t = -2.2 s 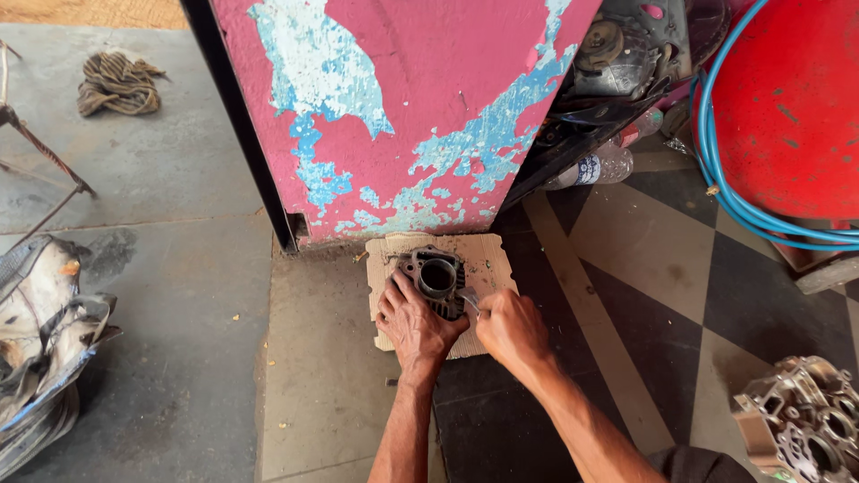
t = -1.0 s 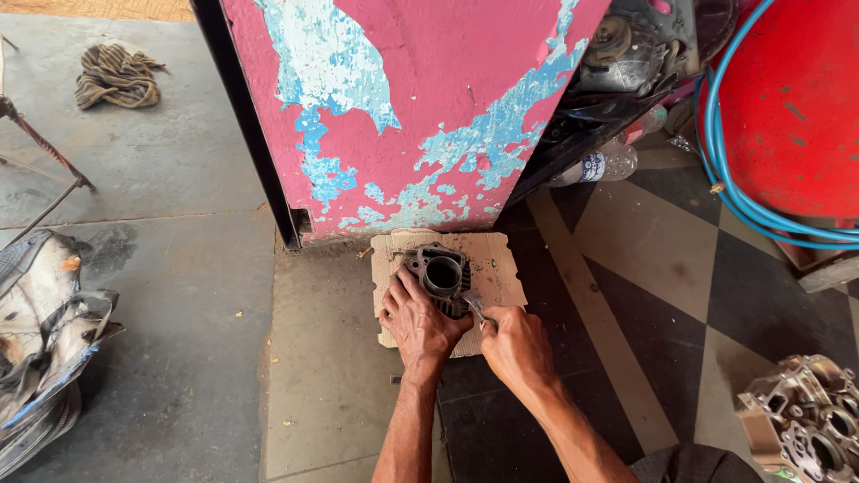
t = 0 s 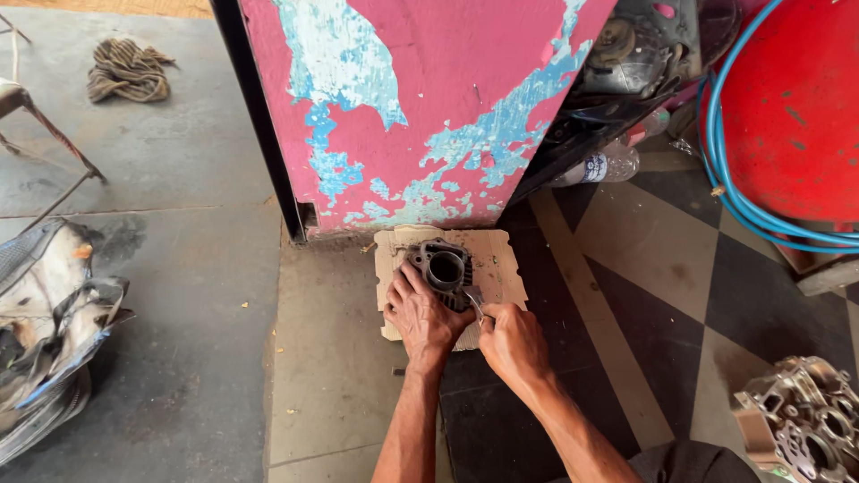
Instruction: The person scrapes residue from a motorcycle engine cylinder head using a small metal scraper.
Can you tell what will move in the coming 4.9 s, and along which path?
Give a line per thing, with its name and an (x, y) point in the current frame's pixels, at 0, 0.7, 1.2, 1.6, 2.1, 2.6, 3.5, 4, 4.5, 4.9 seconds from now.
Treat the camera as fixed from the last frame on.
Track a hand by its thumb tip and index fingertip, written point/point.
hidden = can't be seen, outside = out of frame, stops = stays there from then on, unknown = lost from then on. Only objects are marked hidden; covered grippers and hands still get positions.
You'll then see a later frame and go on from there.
small metal scraper: (475, 302) (473, 298) (472, 291) (474, 290) stops
right hand: (485, 322)/(484, 313) (484, 316)/(482, 316) (486, 306)/(484, 303) (490, 311)/(486, 301) (492, 311)/(485, 301) (489, 307)/(486, 298) (497, 305)/(488, 298) (501, 306)/(494, 303) (499, 312)/(488, 297) (489, 305)/(485, 296)

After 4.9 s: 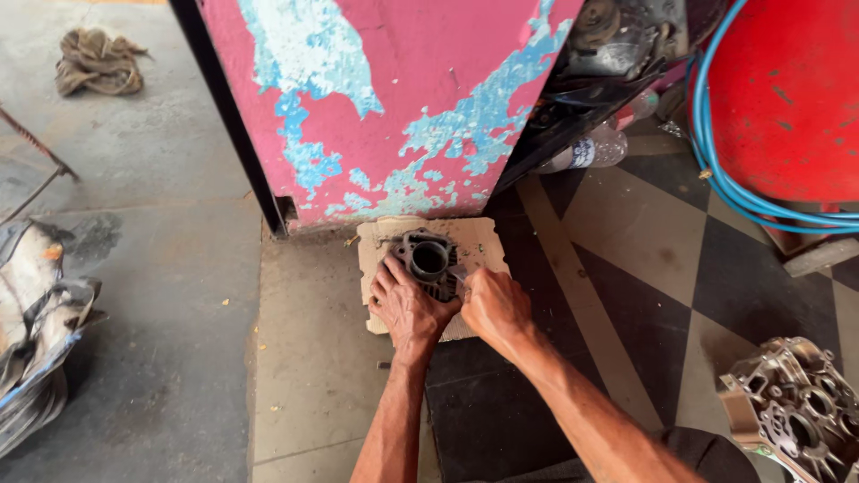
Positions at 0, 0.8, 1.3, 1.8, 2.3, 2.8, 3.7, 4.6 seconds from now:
small metal scraper: (459, 275) (486, 286) (484, 307) (462, 300) (462, 297) (467, 296) (471, 290) (464, 280)
left hand: (459, 292)/(384, 252) (456, 311)/(388, 253) (457, 317)/(381, 260) (457, 311)/(383, 265) (454, 311)/(384, 264) (456, 310)/(383, 264) (461, 300)/(384, 261) (458, 297)/(386, 260)
right hand: (475, 296)/(470, 287) (489, 303)/(490, 284) (497, 333)/(496, 312) (483, 318)/(475, 307) (478, 314)/(475, 301) (485, 314)/(482, 303) (484, 309)/(482, 296) (475, 304)/(475, 292)

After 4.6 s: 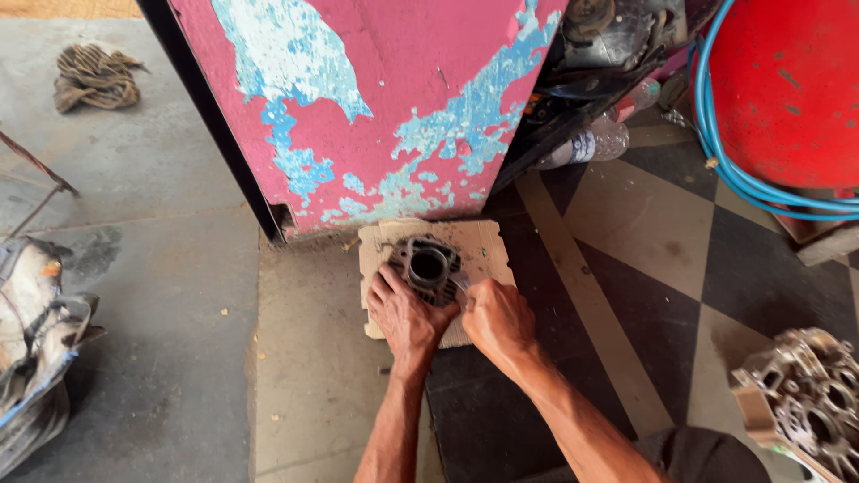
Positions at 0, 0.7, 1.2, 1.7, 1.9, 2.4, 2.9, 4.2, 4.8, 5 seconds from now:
small metal scraper: (462, 283) (472, 301) (468, 296) (460, 286) (458, 283) (464, 299) (462, 286) (459, 285) (464, 287) (465, 288)
right hand: (473, 307)/(473, 294) (483, 322)/(479, 309) (478, 316)/(476, 301) (482, 314)/(474, 297) (472, 314)/(466, 300) (474, 319)/(473, 305) (478, 308)/(473, 295) (478, 308)/(471, 293) (469, 300)/(469, 296) (473, 301)/(473, 288)

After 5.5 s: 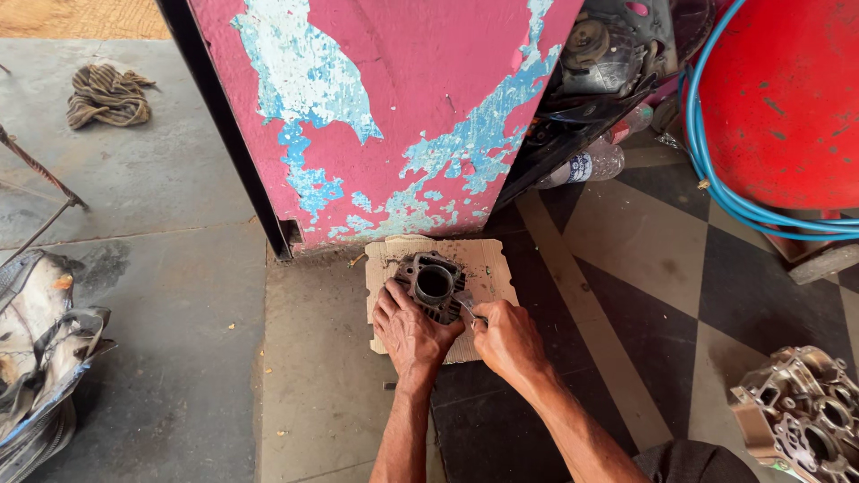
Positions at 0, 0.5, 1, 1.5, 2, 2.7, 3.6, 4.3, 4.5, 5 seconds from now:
small metal scraper: (467, 306) (461, 296) (485, 292) (490, 327) (495, 311) (483, 313) (478, 299) (482, 315) (478, 310) (473, 302)
left hand: (461, 318)/(387, 280) (459, 318)/(388, 281) (456, 322)/(394, 282) (447, 342)/(401, 266) (443, 343)/(398, 265) (444, 342)/(398, 266) (439, 344)/(398, 266) (461, 323)/(392, 278) stops
right hand: (475, 324)/(477, 313) (480, 320)/(473, 306) (492, 310)/(490, 291) (503, 355)/(502, 333) (511, 336)/(503, 320) (499, 335)/(494, 317) (488, 324)/(490, 303) (496, 337)/(494, 319) (489, 330)/(486, 314) (490, 318)/(486, 308)

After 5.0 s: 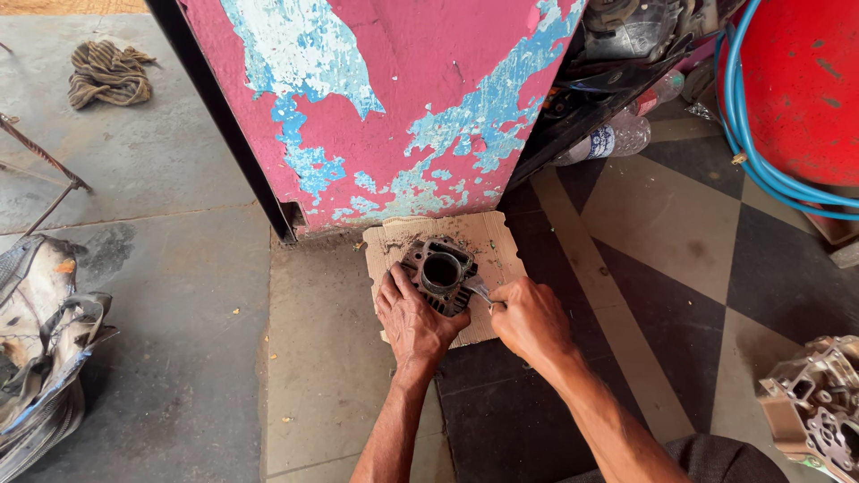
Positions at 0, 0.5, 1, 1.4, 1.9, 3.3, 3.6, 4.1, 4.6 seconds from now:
right hand: (498, 309)/(494, 298) (493, 306)/(489, 294) (480, 308)/(481, 299) (482, 305)/(482, 292) (486, 313)/(486, 303) stops

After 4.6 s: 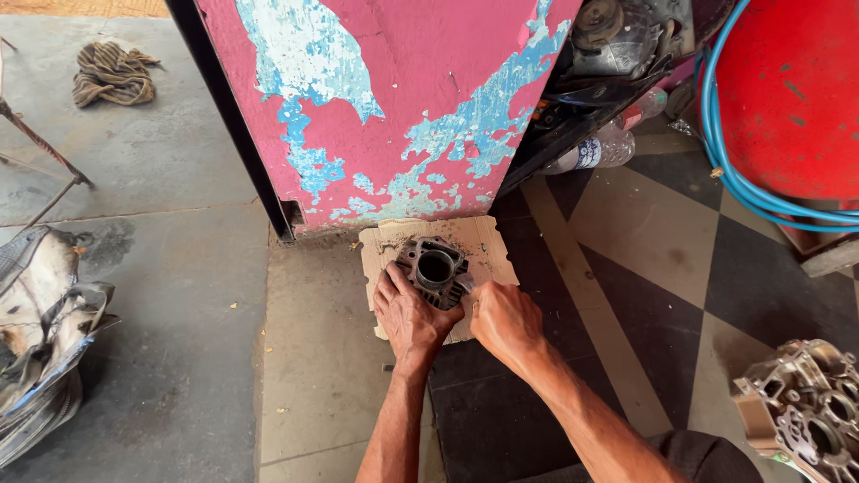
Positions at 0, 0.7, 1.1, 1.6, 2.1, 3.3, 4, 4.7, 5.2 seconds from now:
small metal scraper: (467, 283) (465, 278) (473, 285) (483, 294) (476, 293) (470, 283) (483, 261) (476, 291) (473, 281)
right hand: (485, 310)/(478, 296) (476, 299)/(474, 289) (464, 274)/(467, 274) (492, 313)/(488, 298) (490, 317)/(486, 305) (477, 304)/(474, 291) (486, 269)/(493, 258) (489, 314)/(484, 304) (485, 297)/(482, 290)

